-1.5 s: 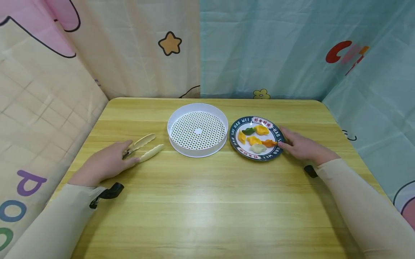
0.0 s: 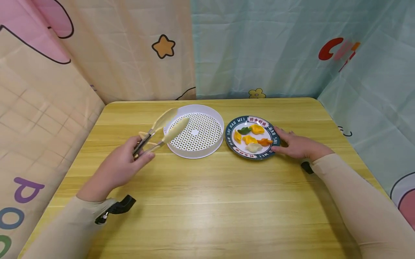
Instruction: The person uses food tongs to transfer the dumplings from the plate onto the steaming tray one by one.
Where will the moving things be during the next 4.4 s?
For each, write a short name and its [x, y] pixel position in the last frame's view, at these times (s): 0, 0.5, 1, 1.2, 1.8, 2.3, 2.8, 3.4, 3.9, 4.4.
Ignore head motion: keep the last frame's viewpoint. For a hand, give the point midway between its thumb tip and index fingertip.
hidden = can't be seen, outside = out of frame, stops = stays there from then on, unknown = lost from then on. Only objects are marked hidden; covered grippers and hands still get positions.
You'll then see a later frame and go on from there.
metal tongs with cream tips: [149, 142] [217, 158] [221, 156] [223, 156] [224, 156] [225, 155] [227, 154] [227, 154] [226, 153] [214, 145]
white dumpling: [254, 147] [254, 147] [254, 147] [254, 147] [253, 147] [253, 148] [255, 148] [255, 148] [254, 147] [246, 134]
left hand: [149, 153] [216, 164] [220, 163] [222, 163] [222, 162] [222, 162] [225, 160] [225, 160] [222, 160] [211, 152]

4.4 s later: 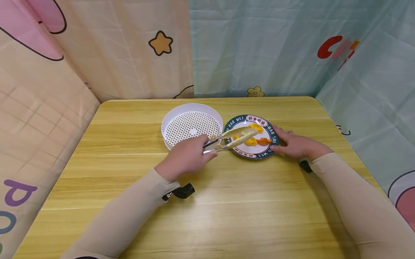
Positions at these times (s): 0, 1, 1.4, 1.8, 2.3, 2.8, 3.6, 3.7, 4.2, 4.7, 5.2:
metal tongs with cream tips: [214, 145] [168, 135] [166, 137] [165, 140] [199, 146] [234, 147] [240, 143] [241, 144] [230, 142] [227, 143] [229, 148]
white dumpling: [246, 133] [192, 122] [191, 141] stops
left hand: [210, 152] [164, 142] [164, 142] [163, 144] [195, 153] [231, 154] [237, 149] [238, 150] [226, 149] stops

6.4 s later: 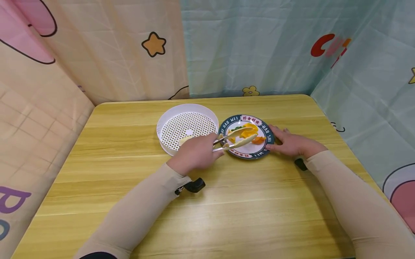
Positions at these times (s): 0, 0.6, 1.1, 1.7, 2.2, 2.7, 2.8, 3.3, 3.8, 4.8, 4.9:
metal tongs with cream tips: [221, 145] [180, 131] [170, 132] [169, 133] [169, 133] [167, 132] [167, 132] [179, 138] [198, 149] [209, 149] [209, 148]
yellow dumpling: [247, 133] [205, 116] [192, 119] [189, 123] stops
left hand: [218, 149] [178, 135] [166, 135] [164, 137] [164, 137] [163, 136] [163, 135] [176, 140] [196, 155] [206, 157] [206, 156]

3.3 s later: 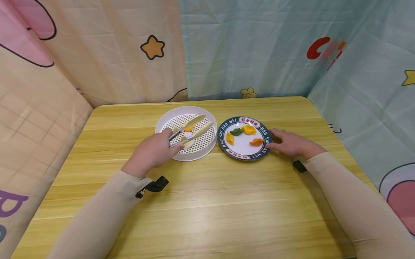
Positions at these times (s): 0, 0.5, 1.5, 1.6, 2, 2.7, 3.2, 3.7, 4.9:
metal tongs with cream tips: [178, 140] [197, 151] [208, 150] [208, 150] [207, 149] [211, 146] [209, 148] [211, 145] [208, 136]
left hand: [175, 141] [195, 157] [204, 158] [205, 158] [203, 158] [206, 156] [205, 158] [206, 154] [201, 143]

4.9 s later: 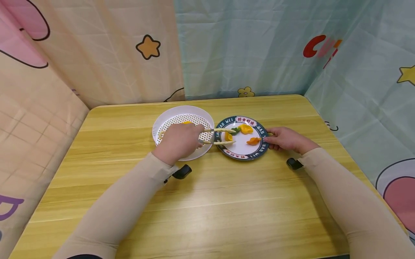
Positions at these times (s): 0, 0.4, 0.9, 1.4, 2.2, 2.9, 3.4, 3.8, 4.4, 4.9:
metal tongs with cream tips: [204, 136] [201, 134] [204, 134] [201, 134] [206, 137] [206, 140] [206, 140] [202, 135] [169, 128] [165, 135]
yellow dumpling: [228, 137] [228, 137] [228, 137] [228, 137] [233, 137] [237, 142] [238, 143] [236, 133] [205, 121] [197, 132]
left hand: [198, 142] [196, 141] [198, 141] [196, 140] [199, 143] [200, 146] [201, 146] [196, 141] [166, 135] [160, 141]

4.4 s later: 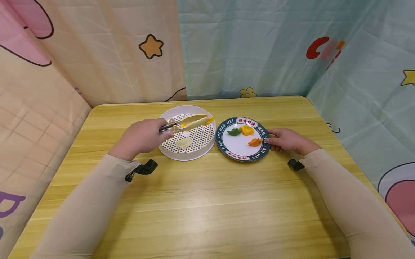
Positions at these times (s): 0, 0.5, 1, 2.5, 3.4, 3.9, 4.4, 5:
metal tongs with cream tips: [171, 128] [167, 135] [167, 135] [209, 135] [210, 135] [207, 132] [184, 126] [172, 129]
yellow dumpling: [207, 122] [198, 132] [198, 133] hidden hidden hidden [197, 132] [197, 132]
green dumpling: [234, 132] [234, 132] [234, 132] [234, 132] [236, 133] [237, 129] [219, 117] [203, 120]
left hand: [167, 134] [161, 140] [161, 140] [205, 140] [205, 140] [203, 137] [181, 134] [168, 134]

